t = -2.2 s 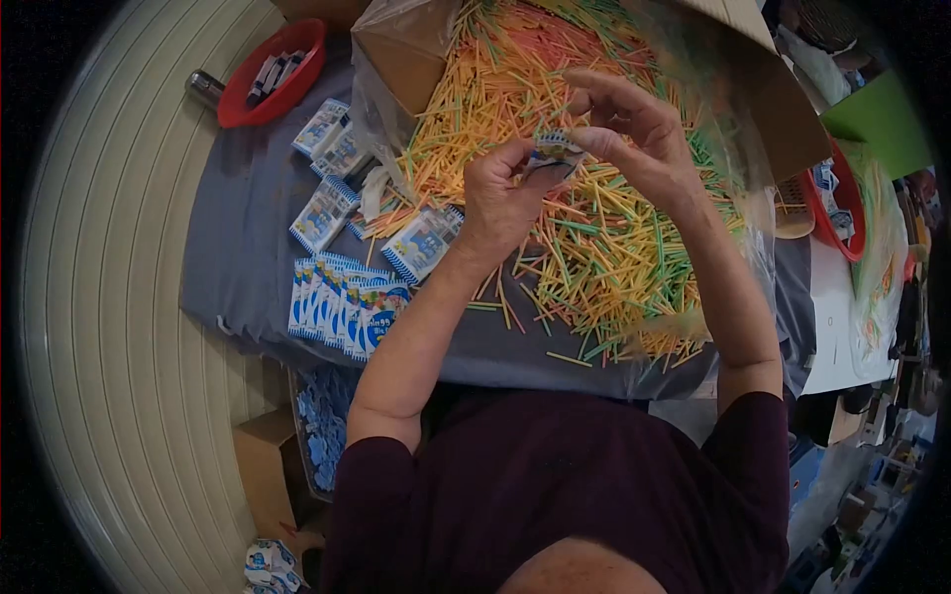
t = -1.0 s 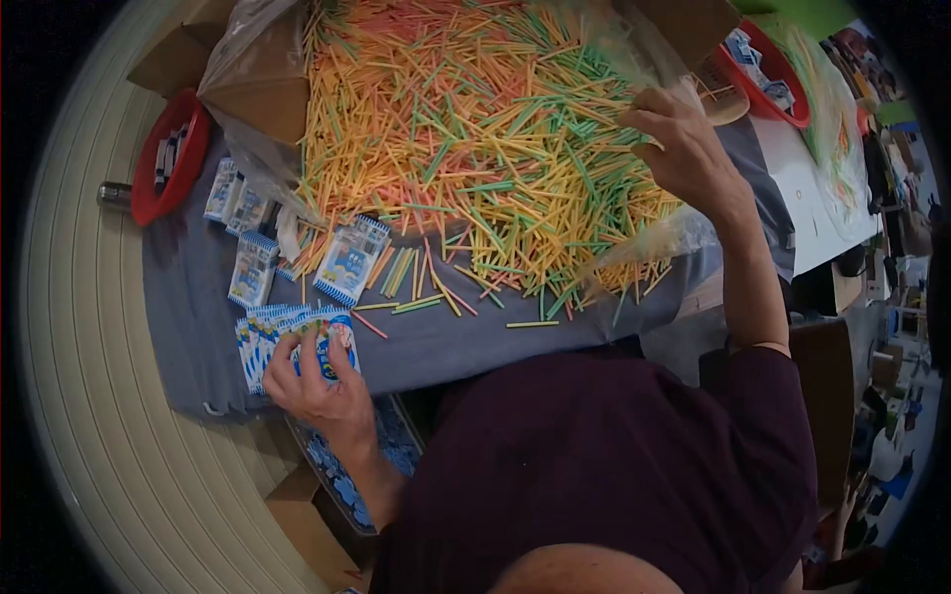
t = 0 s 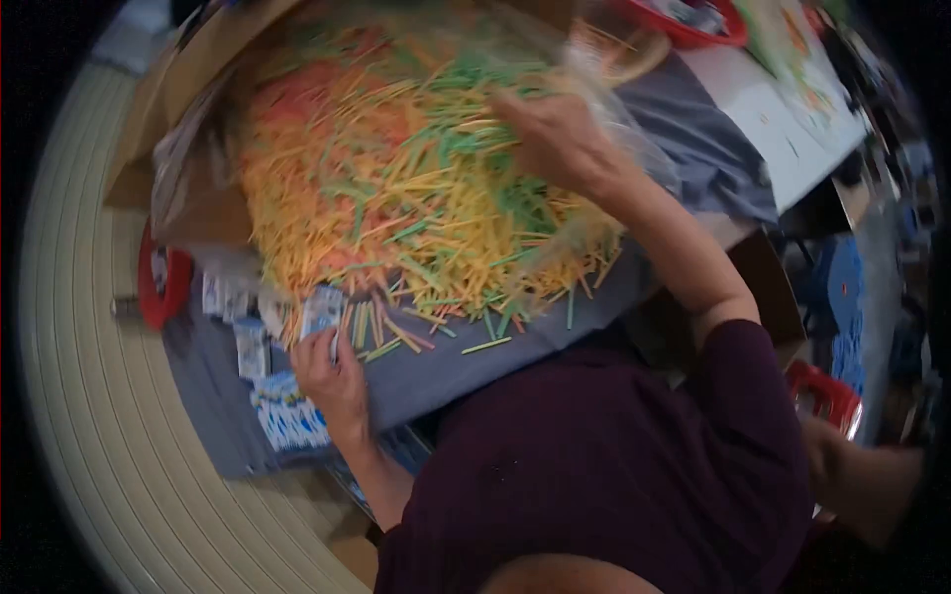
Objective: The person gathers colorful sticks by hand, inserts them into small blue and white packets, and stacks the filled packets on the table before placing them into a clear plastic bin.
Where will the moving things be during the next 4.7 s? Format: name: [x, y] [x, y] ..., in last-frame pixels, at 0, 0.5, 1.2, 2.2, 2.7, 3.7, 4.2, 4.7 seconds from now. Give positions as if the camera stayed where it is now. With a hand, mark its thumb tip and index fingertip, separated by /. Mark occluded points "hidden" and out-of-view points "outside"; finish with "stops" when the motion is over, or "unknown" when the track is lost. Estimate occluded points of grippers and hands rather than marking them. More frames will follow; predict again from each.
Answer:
blue and white packet: [321, 316] [321, 316] [321, 316] [314, 315] [337, 289] [373, 234] [328, 408] hidden
bunch of colorful sticks: hidden [487, 106] [462, 82] [484, 113] [445, 142] [348, 216] hidden hidden
left hand: [339, 339]/[331, 331] [313, 355]/[307, 355] [270, 309]/[268, 306] [310, 340]/[309, 336] [326, 316]/[319, 308] [390, 258]/[374, 240] [331, 421]/[317, 412] [327, 381]/[309, 366]
right hand: [523, 138]/[506, 112] [501, 101]/[452, 85] [419, 96]/[414, 106] [426, 114]/[415, 136] [433, 90]/[380, 144] [296, 203]/[300, 221] [427, 108]/[399, 75] [558, 167]/[533, 156]

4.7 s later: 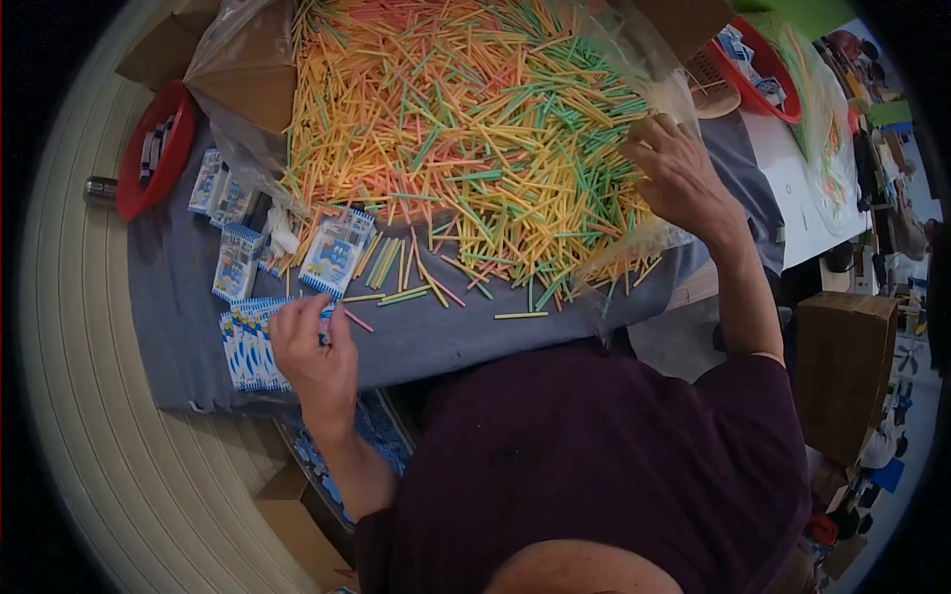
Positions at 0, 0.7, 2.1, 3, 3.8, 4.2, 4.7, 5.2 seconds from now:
blue and white packet: [336, 249] [336, 249] [340, 237] [408, 209] [451, 125] [399, 307] [311, 339] [305, 347]
bunch of colorful sticks: hidden hidden [579, 19] [518, 132] hidden hidden hidden hidden
left hand: [335, 317]/[319, 294] [360, 266]/[342, 243] [334, 256]/[332, 250] [394, 243]/[383, 230] [443, 167]/[438, 140] [416, 313]/[397, 298] [311, 337]/[279, 325] [355, 266]/[341, 250]
right hand: [645, 168]/[628, 150] [606, 128]/[608, 120] outside/[504, 19] [483, 98]/[418, 158] [434, 61]/[389, 34] [428, 223]/[401, 215] [602, 198]/[537, 191] [562, 198]/[537, 197]

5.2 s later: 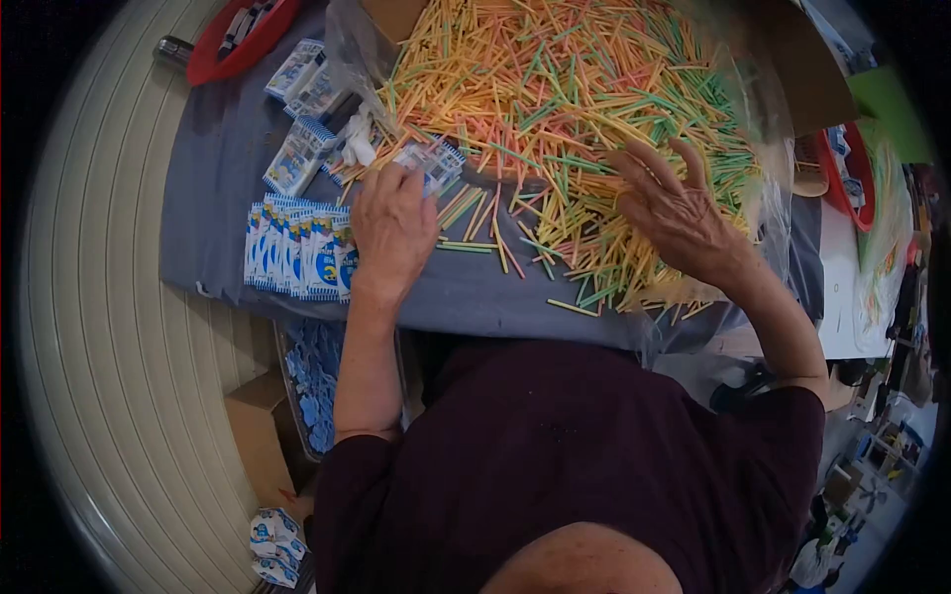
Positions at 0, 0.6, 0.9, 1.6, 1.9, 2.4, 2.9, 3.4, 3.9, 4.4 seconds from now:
blue and white packet: [423, 169] [425, 166] [421, 165] [557, 151] [604, 126] [605, 110] [613, 65] [518, 153] [427, 253] [387, 289]
bunch of mostly yellow sticks: hidden [636, 44] [697, 34] [716, 46] [746, 88] [724, 67] hidden hidden hidden hidden
left hand: [429, 200]/[421, 179] [414, 188]/[417, 174] [415, 193]/[420, 181] [535, 173]/[527, 155] [585, 153]/[578, 134] [582, 130]/[580, 117] [588, 88]/[592, 76] [474, 193]/[481, 178] [428, 244]/[431, 236] [391, 293]/[380, 288]
right hand: [654, 212]/[632, 202] [631, 50]/[629, 18] [649, 20]/[641, 5] [664, 34]/[642, 22] [723, 45]/[628, 27] [727, 28]/[614, 16] [671, 9]/outside [528, 226]/[503, 164] [496, 273]/[495, 252] [562, 237]/[548, 222]

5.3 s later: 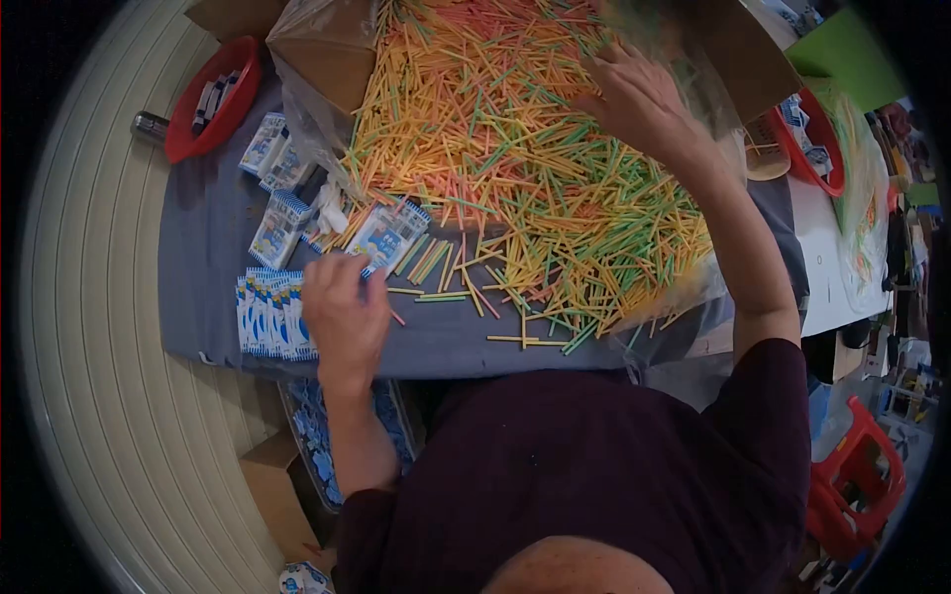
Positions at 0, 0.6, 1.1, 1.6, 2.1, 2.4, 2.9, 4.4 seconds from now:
blue and white packet: [344, 327] [326, 317] stops
blue and white packet: [386, 238] [386, 238] [389, 225] [393, 225] [391, 225] [390, 225] [434, 202] [547, 114]
bunch of yellow and orange sticks: hidden [589, 5] [639, 2] [636, 16] [633, 32] [597, 40] [622, 47] hidden
left hand: [375, 276]/[359, 260] [404, 251]/[388, 229] [390, 243]/[388, 239] [399, 247]/[394, 249] [390, 248]/[389, 239] [384, 247]/[383, 238] [425, 225]/[417, 220] [570, 153]/[554, 142]
right hand: [591, 88]/[593, 69] [555, 40]/[567, 30] [597, 30]/[601, 24] [611, 96]/[601, 82] [621, 39]/[618, 45] [575, 45]/[576, 56] [604, 26]/[591, 34] [552, 50]/[519, 40]

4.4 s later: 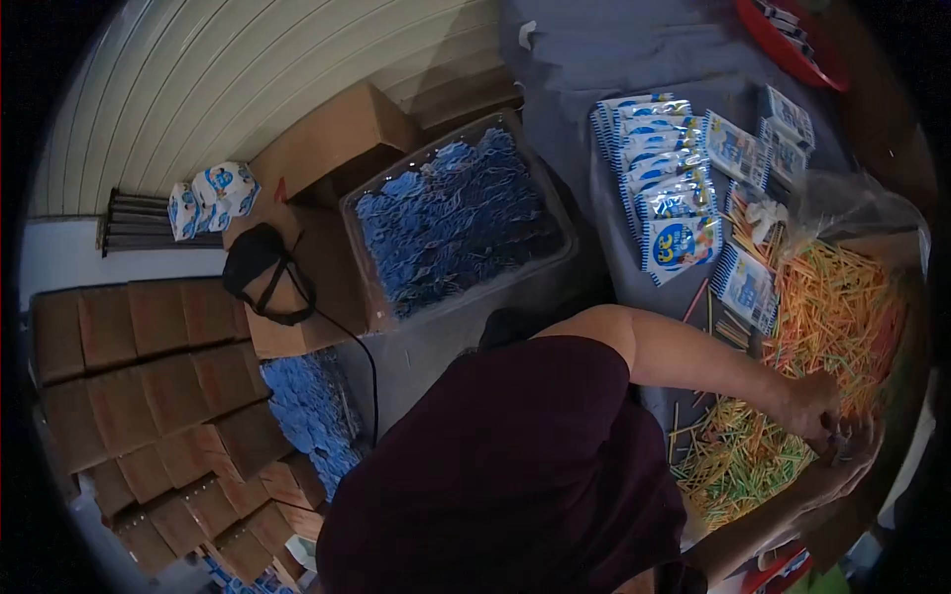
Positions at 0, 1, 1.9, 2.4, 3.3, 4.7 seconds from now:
blue and white packet: [837, 437] [823, 429] [729, 364] [738, 290] hidden [782, 362]
left hand: [814, 455]/[818, 438] [801, 420]/[807, 415] [702, 341]/[706, 335] [694, 248]/[705, 230] [749, 323]/[755, 322] [750, 315]/[756, 313]
right hand: [873, 463]/[878, 420] [827, 473]/[863, 419] [752, 462]/[769, 437] [818, 467]/[824, 463] [826, 417]/[826, 419] [850, 428]/[865, 425]

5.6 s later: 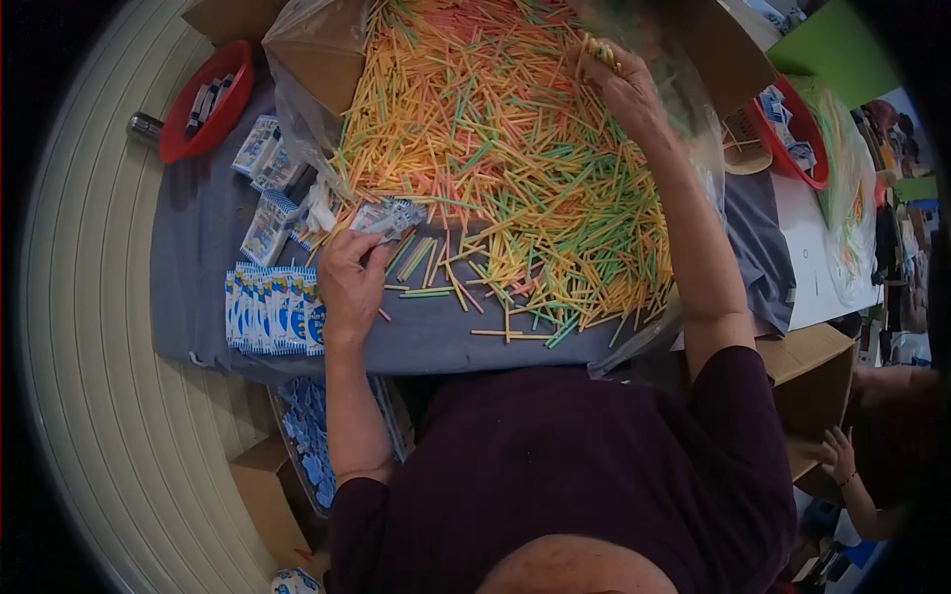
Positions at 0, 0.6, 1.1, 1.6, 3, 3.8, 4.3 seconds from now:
blue and white packet: [385, 221] [403, 210] [523, 130] [537, 103] [333, 312] stops
bunch of colorful sticks: [599, 53] [637, 50] [609, 65] [578, 63] hidden hidden hidden
left hand: [385, 248]/[379, 239] [404, 236]/[395, 229] [511, 158]/[504, 145] [538, 117]/[534, 97] [240, 287]/[227, 296] [248, 300]/[222, 292] [291, 316]/[233, 292]
right hand: [580, 54]/[570, 57] [615, 43]/[602, 51] [608, 19]/[533, 35] [544, 38]/[499, 53] [331, 337]/[333, 320] [328, 324]/[324, 310] [325, 324]/[318, 310]

